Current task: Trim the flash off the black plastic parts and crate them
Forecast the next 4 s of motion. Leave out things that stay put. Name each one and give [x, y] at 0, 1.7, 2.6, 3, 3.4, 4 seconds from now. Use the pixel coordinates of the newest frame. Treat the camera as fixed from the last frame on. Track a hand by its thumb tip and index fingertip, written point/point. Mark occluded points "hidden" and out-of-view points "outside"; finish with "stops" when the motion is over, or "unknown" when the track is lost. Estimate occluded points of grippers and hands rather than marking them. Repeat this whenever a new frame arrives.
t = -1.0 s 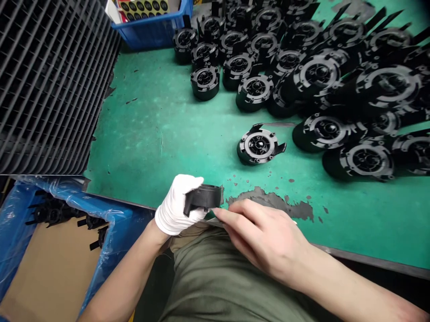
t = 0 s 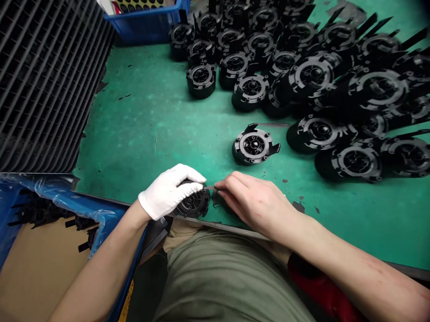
round black plastic part: [193, 200] [42, 233] hidden hidden hidden hidden
round black plastic part: [253, 146] [253, 146] [253, 146] [253, 150] [215, 181] [227, 186]
thin metal trimming knife: [216, 187] hidden [270, 204] [290, 200] [261, 191] [258, 169]
left hand: [200, 184]/[202, 182] [23, 219]/[41, 217] unknown

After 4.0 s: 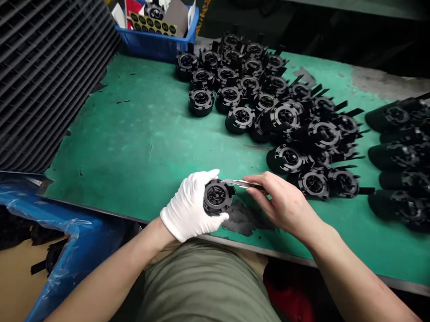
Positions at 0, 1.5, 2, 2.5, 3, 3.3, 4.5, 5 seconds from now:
round black plastic part: [216, 197] [208, 198] stops
thin metal trimming knife: [245, 183] [228, 199] [228, 202] [227, 199] [224, 203] [227, 199] [223, 202] [223, 201]
left hand: [218, 212]/[212, 166] [217, 223]/[214, 176] stops
right hand: [250, 192]/[245, 182] [238, 206]/[233, 203] [236, 208]/[234, 205] [232, 203]/[232, 199] [233, 208]/[232, 207] [234, 203]/[234, 200] [238, 206]/[225, 191] [237, 205]/[225, 190]

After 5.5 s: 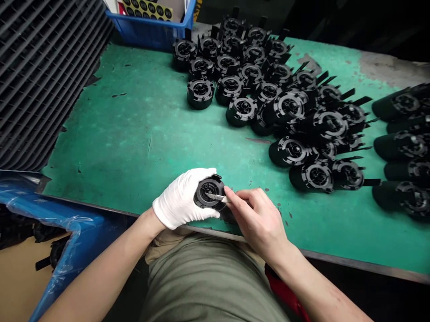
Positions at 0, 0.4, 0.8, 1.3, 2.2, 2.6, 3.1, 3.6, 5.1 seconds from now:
round black plastic part: [210, 192] [211, 194] [210, 192] [210, 192] [209, 192] [209, 192] [209, 192] [214, 202] [212, 192]
thin metal trimming knife: [225, 199] [238, 192] [235, 197] [231, 205] [225, 194] [224, 194] [227, 186] [248, 208] [232, 196]
left hand: [220, 218]/[215, 171] [221, 219]/[215, 171] [222, 210]/[216, 171] [222, 216]/[216, 172] [219, 214]/[213, 170] [218, 212]/[210, 168] [217, 213]/[205, 165] [211, 214]/[217, 177] [228, 214]/[212, 186]
right hand: [236, 204]/[225, 188] [237, 199]/[231, 181] [219, 213]/[213, 198] [228, 208]/[224, 193] [237, 200]/[226, 189] [236, 197]/[228, 194] [241, 190]/[231, 185] [245, 215]/[238, 198] [246, 205]/[239, 203]

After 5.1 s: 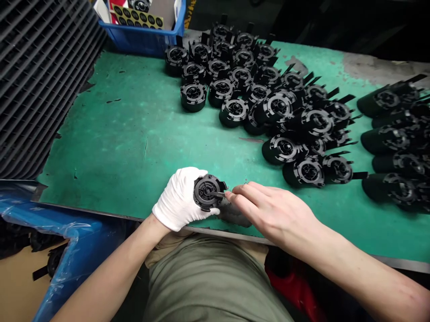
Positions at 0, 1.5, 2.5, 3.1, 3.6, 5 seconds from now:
left hand: [224, 212]/[208, 186] [226, 212]/[208, 187] [224, 211]/[205, 187] [220, 212]/[203, 183] [219, 210]/[198, 179] [219, 209]/[200, 179]

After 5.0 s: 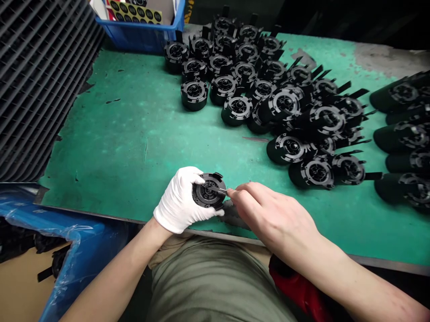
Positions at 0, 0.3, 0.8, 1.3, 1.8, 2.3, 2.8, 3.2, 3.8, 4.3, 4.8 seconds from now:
thin metal trimming knife: [227, 191] [227, 192] [227, 191] [227, 194] [228, 193] [227, 192] [228, 184] [236, 183] [236, 187] [254, 183] [243, 186]
left hand: [222, 212]/[201, 181] [222, 213]/[202, 181] [222, 213]/[202, 181] [221, 213]/[202, 181] [220, 213]/[203, 182] [221, 213]/[203, 182] [221, 213]/[204, 181] [213, 202]/[202, 170] [215, 194]/[206, 167] [202, 198]/[210, 170] [218, 215]/[196, 166]
right hand: [243, 202]/[240, 206] [243, 202]/[238, 203] [242, 200]/[239, 203] [241, 200]/[238, 200] [240, 197]/[238, 198] [239, 197]/[237, 198] [238, 189]/[235, 188] [242, 190]/[238, 185] [249, 190]/[242, 190] [252, 189]/[247, 181] [240, 192]/[237, 180]

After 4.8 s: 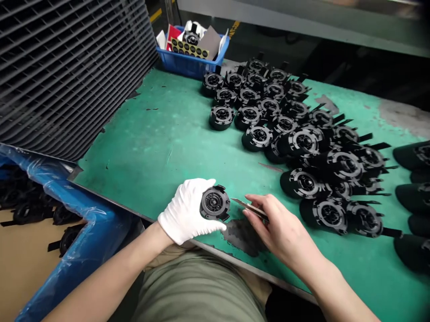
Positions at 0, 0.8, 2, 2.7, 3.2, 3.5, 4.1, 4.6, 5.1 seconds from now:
round black plastic part: [214, 203] [209, 196] [233, 201] stops
thin metal trimming knife: [251, 208] [258, 243] [257, 206] [255, 209] [253, 212] [251, 214] [259, 216] [253, 215] [253, 213]
left hand: [222, 231]/[210, 180] [207, 200]/[209, 178] [223, 219]/[254, 194] stops
right hand: [248, 214]/[246, 201] [258, 253]/[251, 233] [257, 211]/[257, 207] [260, 211]/[257, 210] [263, 217]/[257, 217] [259, 223]/[255, 219] [257, 225]/[257, 214] [256, 223]/[253, 210] [259, 221]/[252, 208]

